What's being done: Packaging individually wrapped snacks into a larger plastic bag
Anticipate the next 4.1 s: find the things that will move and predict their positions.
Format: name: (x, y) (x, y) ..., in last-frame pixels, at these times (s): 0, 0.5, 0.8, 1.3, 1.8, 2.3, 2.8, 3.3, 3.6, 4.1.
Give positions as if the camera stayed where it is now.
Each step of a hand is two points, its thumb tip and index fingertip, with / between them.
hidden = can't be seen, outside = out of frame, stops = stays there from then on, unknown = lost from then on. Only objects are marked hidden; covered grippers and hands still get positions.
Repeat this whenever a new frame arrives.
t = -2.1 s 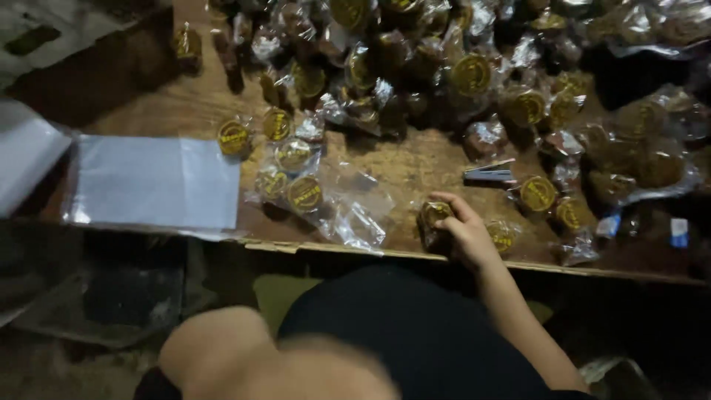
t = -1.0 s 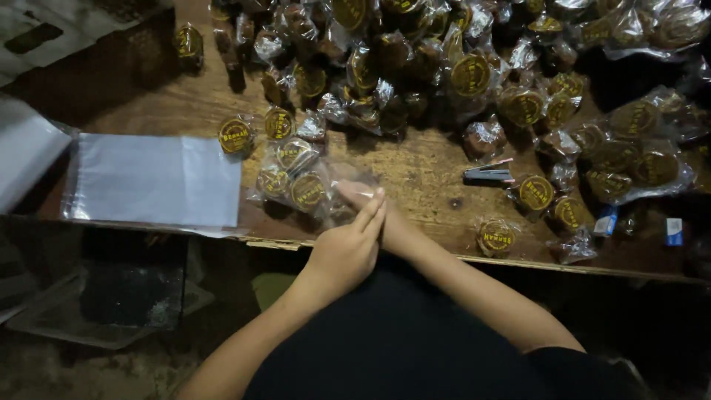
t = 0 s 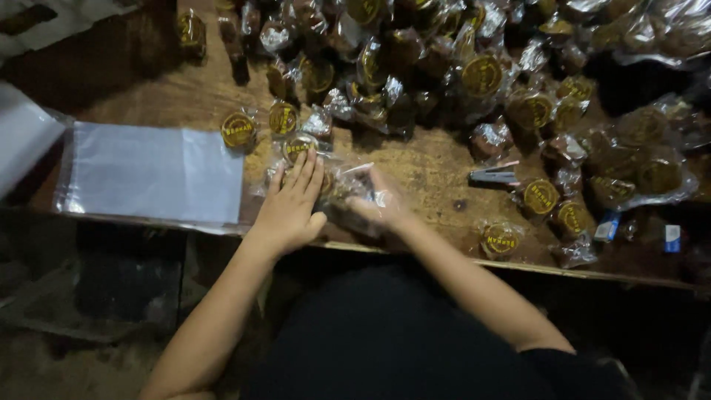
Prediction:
clear plastic bag of snacks: (322, 189) (330, 187) (332, 187) (323, 184) (320, 178) (329, 180) (328, 181) (328, 177) (329, 176) (343, 192)
wrapped round brown snack: (490, 139) (490, 139) (491, 133) (463, 133) (426, 141) stops
wrapped round brown snack: (481, 76) (481, 76) (481, 76) (476, 77) (390, 191) (358, 170) (357, 163) (350, 158) (346, 155) hidden
left hand: (321, 212)/(321, 160) (357, 206)/(349, 168) (357, 205)/(348, 167) (406, 229)/(413, 218) (356, 215)/(378, 174) (404, 234)/(418, 186) (346, 220)/(353, 160) (351, 211)/(357, 160) (369, 221)/(361, 175) (349, 217)/(363, 180)
right hand: (344, 201)/(350, 174) (384, 228)/(376, 209) (477, 151)/(497, 127) (462, 151)/(476, 117) (380, 186)/(372, 185) (404, 174)/(393, 165) (365, 182)/(359, 169) (366, 201)/(353, 190) (389, 216)/(375, 209) (413, 234)/(413, 205)

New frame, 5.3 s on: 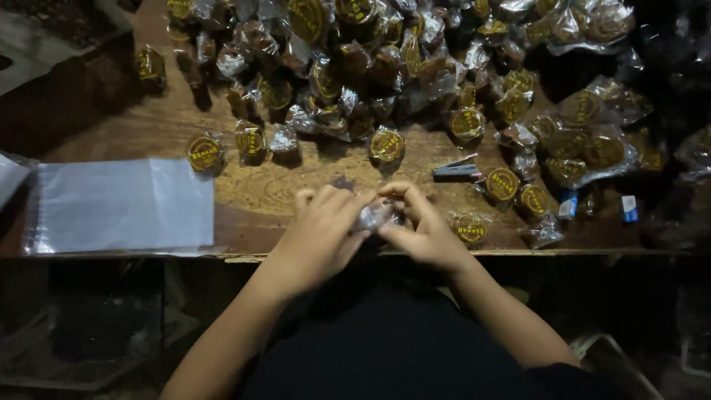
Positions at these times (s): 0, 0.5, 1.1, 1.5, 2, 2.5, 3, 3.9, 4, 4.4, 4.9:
clear plastic bag of snacks: (367, 218) (351, 216) (386, 214) (401, 209) (362, 179) (530, 90) hidden hidden hidden hidden hidden
clear plastic bag: (122, 206) (122, 206) (122, 206) (122, 206) (122, 206) (122, 206) (129, 203) (194, 205) (195, 209) (222, 203) (254, 207)
small metal stapler: (455, 170) (447, 175) (424, 216) (437, 207) (440, 204) stops
wrapped round brown snack: hidden hidden hidden hidden hidden hidden hidden (479, 139) (481, 140) (488, 158) (389, 200)
left hand: (365, 235)/(370, 210) (313, 203)/(336, 206) (390, 221)/(393, 194) (401, 232)/(397, 185) (368, 189)/(341, 186) (276, 190)/(271, 180) (171, 217)/(177, 208) (272, 214)/(266, 209) (271, 218)/(274, 212) (285, 232)/(293, 201) (324, 235)/(331, 197)
right hand: (379, 231)/(379, 193) (447, 183)/(453, 168) (409, 202)/(408, 212) (443, 191)/(419, 207) (416, 195)/(428, 190) (561, 105)/(555, 73) (453, 101)/(471, 82) (470, 144)/(485, 129) (475, 147)/(490, 131) (485, 164)/(497, 148) (393, 222)/(387, 171)

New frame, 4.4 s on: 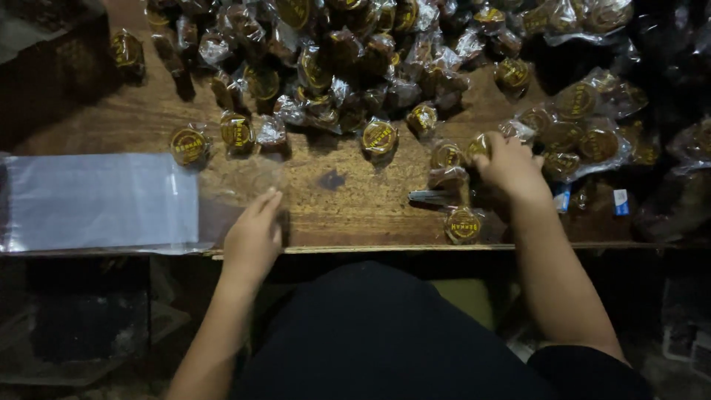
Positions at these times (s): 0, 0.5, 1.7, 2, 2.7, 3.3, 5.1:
clear plastic bag: (206, 198) (239, 201) (288, 201) (290, 198) (287, 200) (289, 197) (273, 185)
wrapped round brown snack: (481, 148) (380, 193) (353, 213) (354, 210) (354, 212) hidden (314, 202)
wrapped round brown snack: hidden hidden (452, 151) (452, 133) (481, 147) (371, 193) (313, 165)
wrapped round brown snack: (447, 157) (447, 157) (433, 165) (441, 170) (441, 170) (441, 170) hidden
left hand: (273, 226)/(281, 194) (314, 228)/(320, 189) (352, 226)/(363, 184) (350, 224)/(362, 182) (350, 222)/(364, 183) (349, 222)/(368, 181) (396, 377)/(386, 362)
right hand: (477, 154)/(490, 137) (384, 214)/(378, 163) (446, 163)/(456, 148) (488, 126)/(491, 128) (469, 159)/(496, 121) (361, 199)/(358, 181) (475, 101)/(469, 83)

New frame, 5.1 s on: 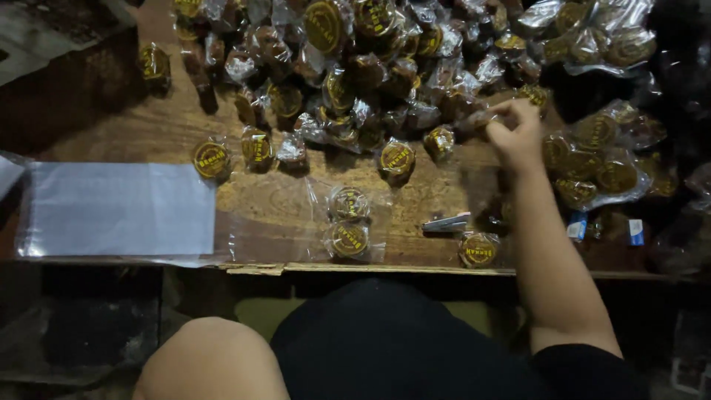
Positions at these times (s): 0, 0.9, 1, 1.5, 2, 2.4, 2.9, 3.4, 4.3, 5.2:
clear plastic bag: (309, 222) (308, 223) (314, 221) (333, 220) (349, 227) (354, 230) (361, 224) (355, 225) (329, 203) (333, 205)
wrapped round brown snack: (349, 240) (331, 239) (330, 239) (324, 239) hidden hidden hidden (296, 225) (282, 204) (282, 204)
wrapped round brown snack: (349, 203) (348, 205) (348, 206) (336, 205) (330, 192) (334, 190) (337, 194) (331, 191) (297, 171) (297, 171)
wrapped round brown snack: (480, 122) (418, 228) (396, 221) (365, 226) (348, 240) (348, 240) (367, 222) (352, 214) (324, 200) (324, 200)
wrapped round brown snack: (517, 214) (517, 214) (517, 214) (517, 214) (517, 214) (517, 214) (517, 214) (517, 214) (499, 230) (354, 214)
left hand: outside (369, 238)/(377, 216) (363, 250)/(379, 216) (395, 280)/(422, 249) (311, 200)/(308, 188) (323, 205)/(318, 179) (334, 212)/(328, 180) (366, 230)/(362, 195) (396, 235)/(383, 218) (391, 264)/(427, 231)
right hand: (494, 129)/(489, 111) (411, 225)/(396, 212) (389, 225)/(381, 213) (348, 222)/(345, 203) (342, 238)/(334, 210) (336, 241)/(335, 207) (367, 227)/(372, 205) (359, 254)/(354, 235) (477, 238)/(499, 217) (357, 226)/(358, 185)

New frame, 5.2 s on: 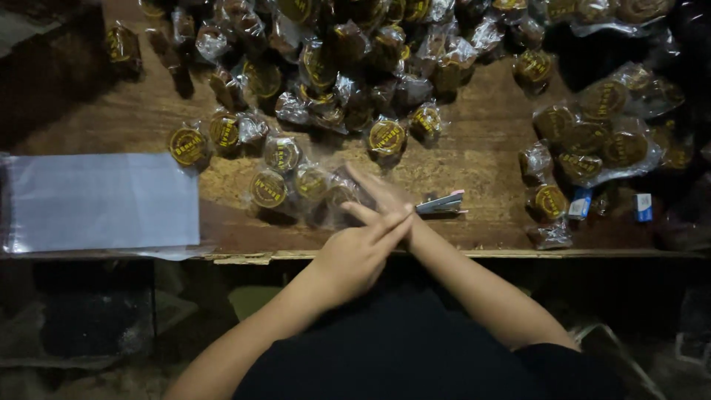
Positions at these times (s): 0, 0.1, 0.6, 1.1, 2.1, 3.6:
wrapped round brown snack: (342, 198) (344, 185) (344, 216) (336, 211) hidden hidden
wrapped round brown snack: (548, 201) (548, 201) (548, 201) (548, 201) (546, 204) (386, 195)
left hand: (380, 250)/(416, 214) (374, 281)/(402, 255) (308, 212)/(311, 182) (333, 208)/(319, 173) (345, 214)/(338, 177) (374, 214)/(384, 161)
right hand: (347, 210)/(346, 167) (343, 196)/(346, 159) (348, 213)/(339, 189) (347, 224)/(347, 203) (535, 209)/(564, 205) (379, 197)/(384, 171)

